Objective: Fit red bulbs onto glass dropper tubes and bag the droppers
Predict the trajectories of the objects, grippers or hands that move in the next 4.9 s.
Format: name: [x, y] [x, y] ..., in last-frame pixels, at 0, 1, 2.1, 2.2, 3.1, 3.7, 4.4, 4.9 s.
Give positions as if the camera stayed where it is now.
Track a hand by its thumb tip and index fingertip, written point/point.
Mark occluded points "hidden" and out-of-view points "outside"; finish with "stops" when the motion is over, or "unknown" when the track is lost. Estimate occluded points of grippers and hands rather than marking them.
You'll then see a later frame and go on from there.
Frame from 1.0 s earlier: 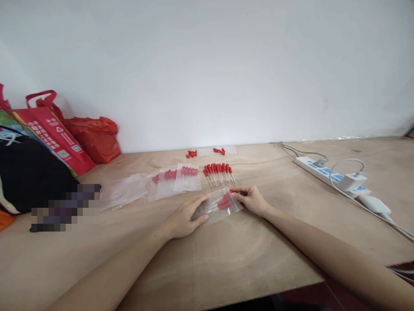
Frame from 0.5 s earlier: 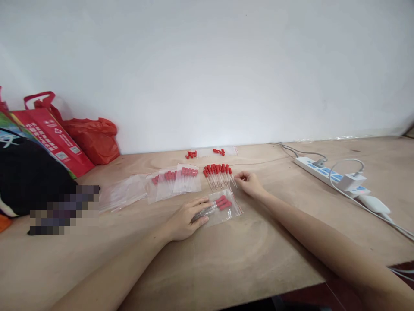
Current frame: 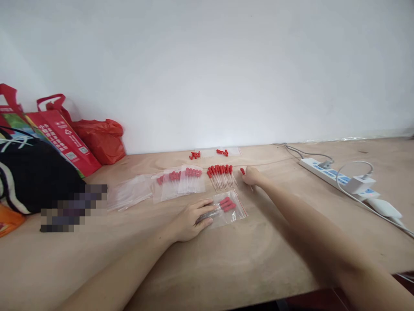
glass dropper with red bulb: [245, 178] [248, 188] [224, 203] [221, 204] hidden hidden hidden hidden
glass dropper with red bulb: [233, 175] [233, 175] [233, 175] [233, 175] [239, 171] [244, 188] [222, 203] hidden
right hand: [240, 176]/[242, 173] [246, 187]/[252, 181] [230, 199]/[229, 202] unknown

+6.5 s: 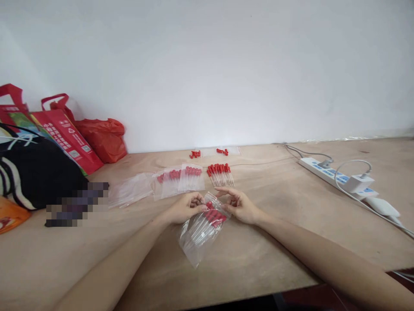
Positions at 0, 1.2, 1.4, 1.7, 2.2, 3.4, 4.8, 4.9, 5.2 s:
clear zip bag: [204, 229] [169, 185] stops
clear zip bag: hidden [132, 187] [149, 191] [215, 204] [217, 228] [217, 214] [221, 211] stops
glass dropper with red bulb: hidden hidden hidden hidden [232, 174] [232, 174] [231, 175] [235, 171] [248, 189]
left hand: [210, 208]/[205, 207] [141, 186]/[137, 190] unknown
right hand: [222, 207]/[216, 191] [233, 195]/[233, 188] [233, 195]/[233, 189] [238, 181]/[231, 190] [231, 208]/[229, 205] [236, 227]/[224, 219] [227, 162]/[228, 164] [236, 158]/[237, 162] [256, 174]/[258, 177]

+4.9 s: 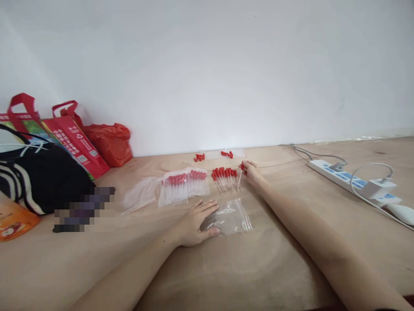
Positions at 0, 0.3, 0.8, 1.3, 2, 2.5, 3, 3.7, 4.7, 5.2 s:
glass dropper with red bulb: [241, 175] [256, 195] [233, 211] [230, 217] [230, 215] [231, 215] [228, 217] [231, 216] hidden hidden
glass dropper with red bulb: hidden [238, 179] [238, 179] [238, 179] [249, 178] [253, 195] [231, 210] [228, 212] hidden hidden
glass dropper with red bulb: hidden hidden hidden hidden [234, 179] [234, 179] [234, 179] [234, 179] [237, 202] [229, 207]
left hand: [220, 232]/[221, 207] [220, 231]/[221, 206] [221, 229]/[219, 203] [217, 231]/[219, 216] [214, 229]/[221, 216] [214, 228]/[218, 207] [215, 228]/[219, 208] [215, 228]/[222, 214] [215, 227]/[219, 204] [215, 227]/[220, 203]
right hand: [242, 161]/[243, 165] [263, 178]/[266, 181] [246, 207]/[247, 204] [245, 208]/[244, 209] [246, 176]/[247, 167] [254, 190]/[258, 189] [240, 207]/[239, 215] [233, 179]/[234, 177] [246, 198]/[246, 196] [239, 201]/[241, 205]

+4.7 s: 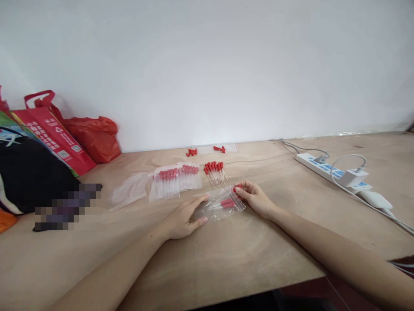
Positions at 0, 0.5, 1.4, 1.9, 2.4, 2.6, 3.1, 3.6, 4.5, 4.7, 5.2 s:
glass dropper with red bulb: [228, 194] [220, 199] hidden hidden hidden hidden hidden hidden hidden hidden hidden
glass dropper with red bulb: [224, 173] [224, 173] [224, 170] [240, 180] [251, 181] [250, 181] [251, 179] [228, 194] [219, 200] [216, 199] [216, 198]
glass dropper with red bulb: hidden hidden hidden [228, 175] [228, 175] [228, 175] [228, 175] [228, 175] [227, 176] [227, 176] [245, 185]
left hand: [206, 219]/[210, 197] [206, 219]/[211, 195] [206, 220]/[214, 207] [206, 219]/[214, 207] [205, 220]/[213, 207] [206, 219]/[214, 207] [206, 219]/[214, 206] [206, 219]/[213, 204] [205, 220]/[215, 209] [205, 220]/[216, 207] [207, 219]/[214, 202]
right hand: [236, 190]/[237, 188] [229, 193]/[232, 197] [230, 174]/[228, 173] [246, 185]/[246, 182] [247, 175]/[246, 165] [252, 176]/[256, 170] [253, 174]/[259, 171] [236, 191]/[236, 190] [227, 170]/[229, 169] [227, 169]/[230, 170] [252, 175]/[257, 175]

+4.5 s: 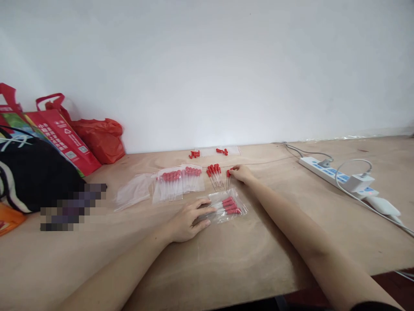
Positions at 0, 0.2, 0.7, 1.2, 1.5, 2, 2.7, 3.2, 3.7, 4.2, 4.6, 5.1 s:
clear zip bag: [223, 207] [222, 207] [223, 207] [221, 207] [222, 207] [223, 208] [223, 209] [261, 176] stops
clear zip bag: hidden hidden hidden hidden hidden hidden hidden [140, 184] [140, 182] [212, 212] [224, 217] [219, 216]
glass dropper with red bulb: [230, 179] [230, 178] [248, 188] [225, 200] [224, 201] hidden hidden hidden hidden hidden hidden hidden
left hand: [208, 222]/[217, 211] [208, 222]/[219, 209] [209, 221]/[217, 205] [209, 220]/[216, 201] [209, 220]/[218, 205] [208, 221]/[219, 209] [209, 224]/[218, 208] [145, 185]/[130, 183] [135, 183]/[138, 187] [212, 206]/[209, 204] [210, 211]/[217, 202] [217, 231]/[226, 215]
right hand: [230, 172]/[232, 171] [230, 171]/[233, 172] [255, 178]/[260, 178] [235, 199]/[236, 199] [234, 200]/[235, 200] [235, 202]/[237, 207] [232, 199]/[240, 201] [271, 170]/[276, 173] [269, 177]/[273, 176] [217, 219]/[222, 217] [227, 201]/[219, 205] [241, 199]/[246, 206]

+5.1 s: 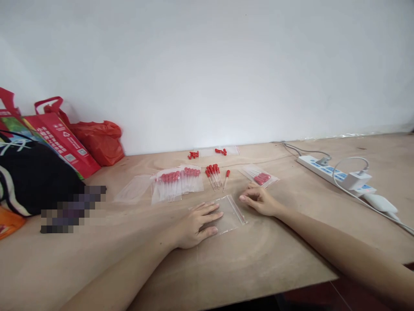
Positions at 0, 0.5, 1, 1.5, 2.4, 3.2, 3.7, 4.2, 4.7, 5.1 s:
glass dropper with red bulb: [226, 180] [226, 180] [226, 180] [226, 180] [234, 179] [226, 201] [217, 212] stops
glass dropper with red bulb: hidden hidden hidden hidden [219, 175] [219, 175] [219, 175] [220, 174] [235, 175] [247, 180]
left hand: [216, 231]/[225, 215] [216, 230]/[225, 214] [216, 230]/[223, 211] [211, 224]/[217, 202] [210, 222]/[215, 207] [211, 222]/[215, 203] [210, 223]/[215, 206] stops
right hand: [240, 199]/[245, 206] [243, 211]/[238, 212] [243, 227]/[236, 221] [246, 240]/[225, 215] [235, 168]/[236, 166] [232, 200]/[236, 197] [225, 178]/[229, 178] [216, 175]/[221, 171] [234, 179]/[234, 180] [245, 180]/[247, 180]

